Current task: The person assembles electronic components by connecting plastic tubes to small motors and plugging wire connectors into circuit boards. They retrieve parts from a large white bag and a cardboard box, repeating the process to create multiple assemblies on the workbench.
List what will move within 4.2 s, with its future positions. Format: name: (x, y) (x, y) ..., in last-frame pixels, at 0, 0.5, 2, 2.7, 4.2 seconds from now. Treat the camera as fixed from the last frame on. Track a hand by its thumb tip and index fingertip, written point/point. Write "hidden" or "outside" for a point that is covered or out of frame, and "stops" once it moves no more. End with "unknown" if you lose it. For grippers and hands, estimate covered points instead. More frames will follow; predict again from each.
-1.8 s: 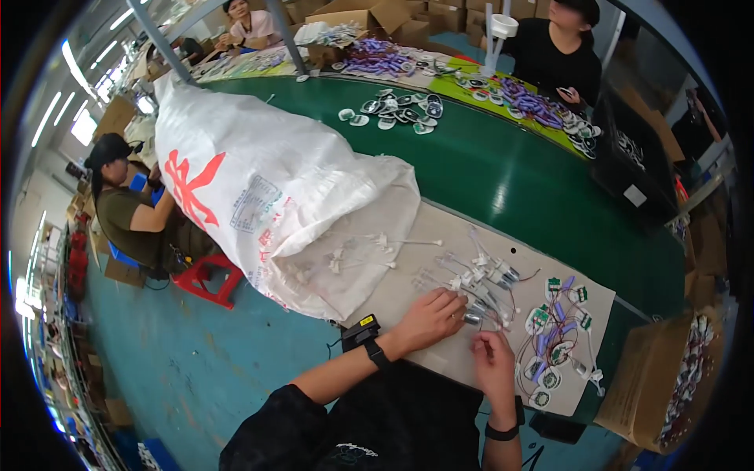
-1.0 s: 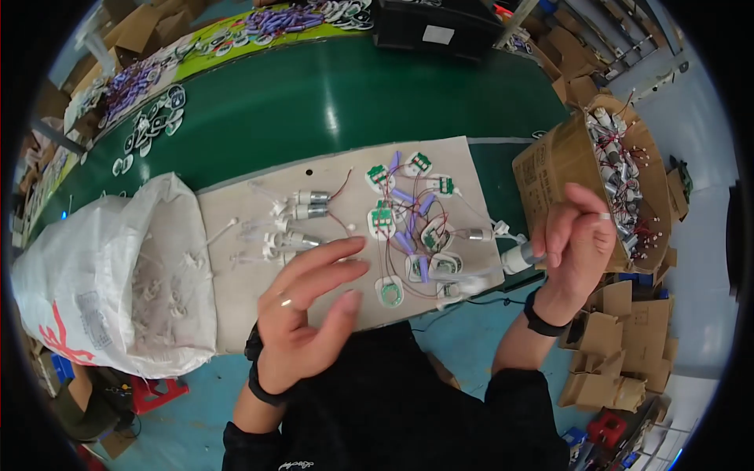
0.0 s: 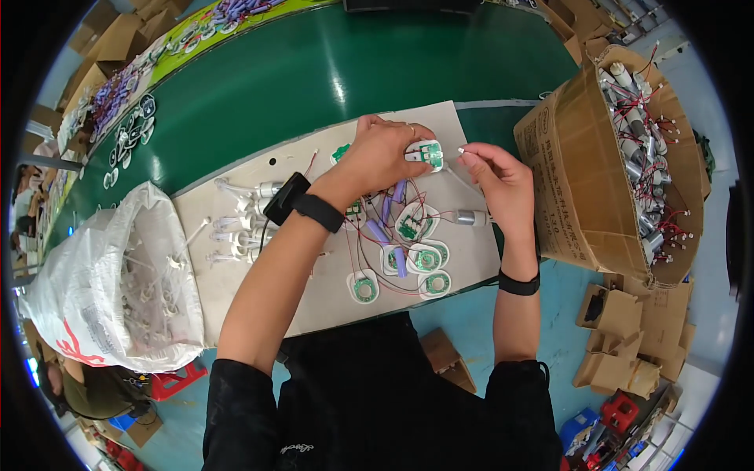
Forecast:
small pump motor with plastic tubes: (469, 218) (465, 220) hidden (463, 222) (493, 217)
circuit board panel with wired battery: (425, 155) (423, 156) (424, 161) (432, 171) (412, 152)
left hand: (423, 169)/(430, 144) (429, 173)/(438, 139) (437, 162)/(430, 162) (425, 166)/(430, 155) (405, 153)/(405, 136)
right hand: (466, 158)/(462, 150) (454, 163)/(453, 157) (457, 167)/(456, 160) (445, 176)/(446, 167) (425, 163)/(425, 153)

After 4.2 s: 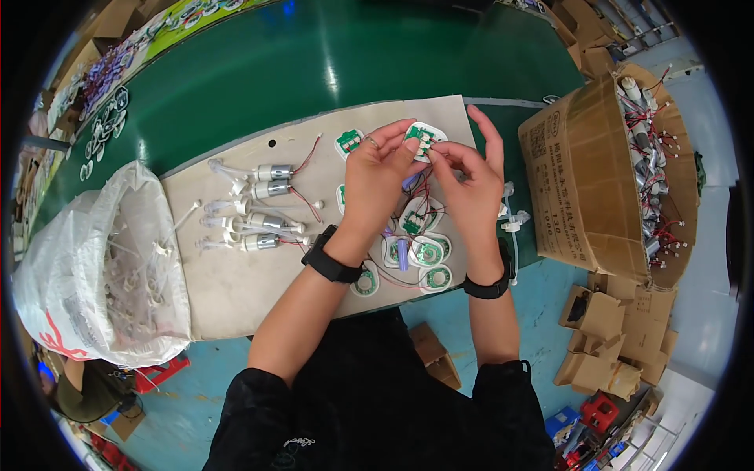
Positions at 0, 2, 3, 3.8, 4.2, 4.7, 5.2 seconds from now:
small pump motor with plastic tubes: (504, 212) hidden hidden (476, 208) stops
small pump motor with plastic tubes: (260, 241) (260, 241) hidden (245, 261) (288, 274) (502, 144) hidden
circuit board panel with wired battery: (423, 141) (420, 147) (409, 226) stops
left hand: (416, 142)/(417, 124) (414, 147)/(411, 129) (281, 261)/(286, 245) (246, 275)/(235, 257) (309, 307)/(283, 265) (346, 199)/(338, 176) (392, 138)/(386, 118)
right hand: (437, 153)/(437, 143) (434, 155)/(435, 148) (461, 238)/(437, 221) (358, 268)/(346, 255) (282, 256)/(281, 211) (499, 106)/(494, 105) (469, 120)/(461, 105)

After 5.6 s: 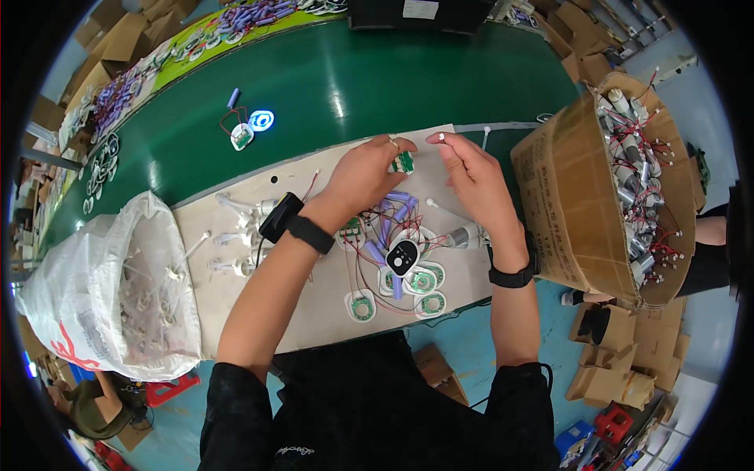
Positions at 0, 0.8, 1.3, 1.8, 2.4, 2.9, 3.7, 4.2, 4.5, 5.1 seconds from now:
small pump motor with plastic tubes: hidden (448, 206) hidden hidden hidden hidden hidden hidden hidden (419, 231)
circuit board panel with wired battery: (403, 160) (378, 177) (374, 180) (373, 177) (369, 175) (374, 177) (364, 178) (384, 183) (383, 231) (390, 282)
left hand: (404, 178)/(405, 149) (365, 168)/(367, 167) (363, 183)/(361, 165) (364, 182)/(363, 161) (362, 175)/(361, 156) (367, 176)/(368, 158) (360, 175)/(365, 157) (376, 183)/(379, 164) (316, 219)/(316, 198) (250, 270)/(242, 250)
right hand: (443, 152)/(433, 136) (412, 171)/(412, 166) (389, 189)/(389, 182) (388, 185)/(386, 179) (381, 181)/(379, 173) (388, 181)/(383, 177) (381, 181)/(376, 174) (398, 185)/(392, 179) (407, 237)/(402, 233) (432, 296)/(408, 284)

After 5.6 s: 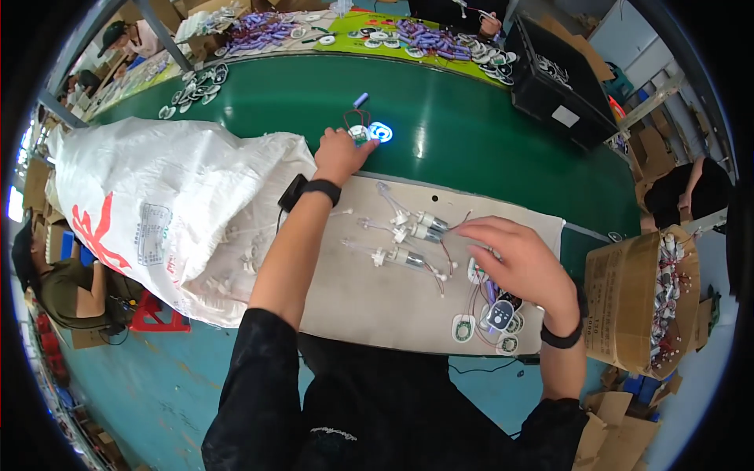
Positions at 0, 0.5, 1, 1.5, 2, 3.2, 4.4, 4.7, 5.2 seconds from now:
small pump motor with plastic tubes: (432, 221) (430, 223) (424, 184) hidden hidden hidden (421, 135) hidden hidden
small pump motor with plastic tubes: (426, 233) (426, 233) (419, 192) hidden hidden hidden hidden hidden hidden
circuit board panel with battery and blue light: (358, 134) (376, 136) (386, 125) (392, 121) (389, 121) (389, 116) (382, 118) (392, 118) (391, 118)
left hand: (371, 145)/(344, 136) (380, 148)/(376, 124) (380, 130)/(379, 113) (386, 127)/(395, 124) (384, 123)/(394, 126) (383, 121)/(382, 110) (377, 123)/(371, 111) (388, 122)/(395, 120) (389, 122)/(391, 118)
right hand: (477, 253)/(467, 235) (472, 223)/(482, 214) (451, 154)/(447, 149) (438, 125)/(438, 122) (409, 129)/(410, 127) (407, 126)/(408, 122) (415, 118)/(415, 115) (410, 118)/(409, 114) (401, 123)/(399, 120)

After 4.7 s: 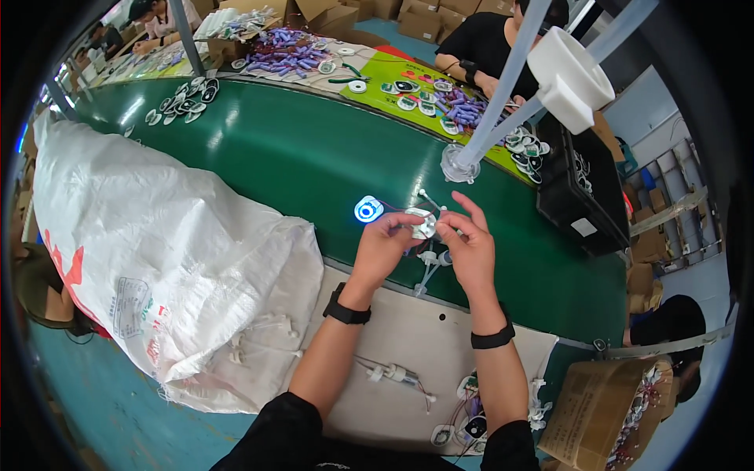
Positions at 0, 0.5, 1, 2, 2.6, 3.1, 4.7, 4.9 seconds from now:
small pump motor with plastic tubes: hidden hidden hidden hidden (382, 210) (375, 219) (348, 207) (348, 207)
small pump motor with plastic tubes: hidden hidden hidden hidden (406, 212) (388, 215) (417, 402) (489, 413)
circuit board panel with battery and blue light: (419, 224) (418, 223) (414, 220) (412, 224) (354, 172) (351, 202) (322, 196) (322, 196)
left hand: (412, 224)/(421, 222) (414, 224)/(415, 216) (408, 222)/(408, 202) (403, 221)/(402, 202) (342, 164)/(345, 149) (386, 229)/(380, 207) (424, 429)/(422, 421) (479, 431)/(472, 425)
right hand: (439, 227)/(438, 221) (428, 231)/(426, 227) (425, 228)/(423, 222) (428, 229)/(427, 222) (494, 398)/(494, 385) (401, 229)/(403, 210) (437, 435)/(449, 404) (483, 423)/(486, 411)

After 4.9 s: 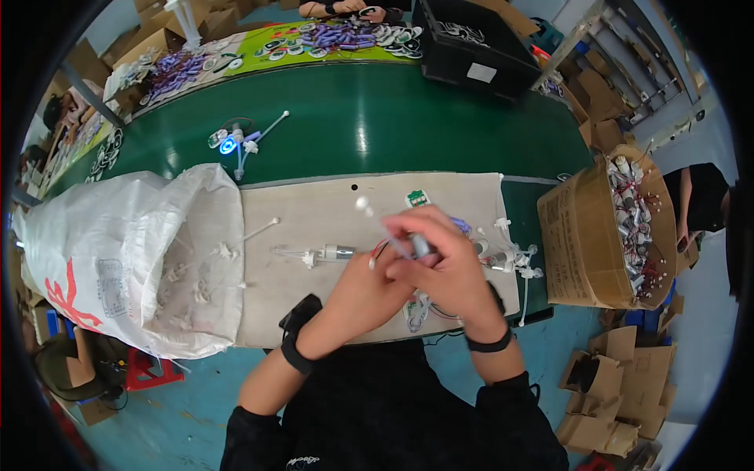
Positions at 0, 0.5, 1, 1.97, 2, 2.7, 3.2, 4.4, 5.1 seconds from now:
small pump motor with plastic tubes: (421, 247) (533, 168) (483, 184) hidden hidden hidden hidden (481, 222) (481, 220)
left hand: (416, 269)/(408, 267) (449, 180)/(437, 166) (453, 169)/(449, 167) (417, 202)/(412, 182) (416, 201)/(410, 182) (404, 198)/(403, 182) stops
right hand: (395, 244)/(385, 226) (532, 126)/(516, 132) (466, 167)/(464, 161) (461, 175)/(457, 170) (460, 177)/(454, 173) (440, 199)/(438, 194) (432, 203)/(431, 198) (426, 200)/(423, 195) (426, 198)/(422, 192)

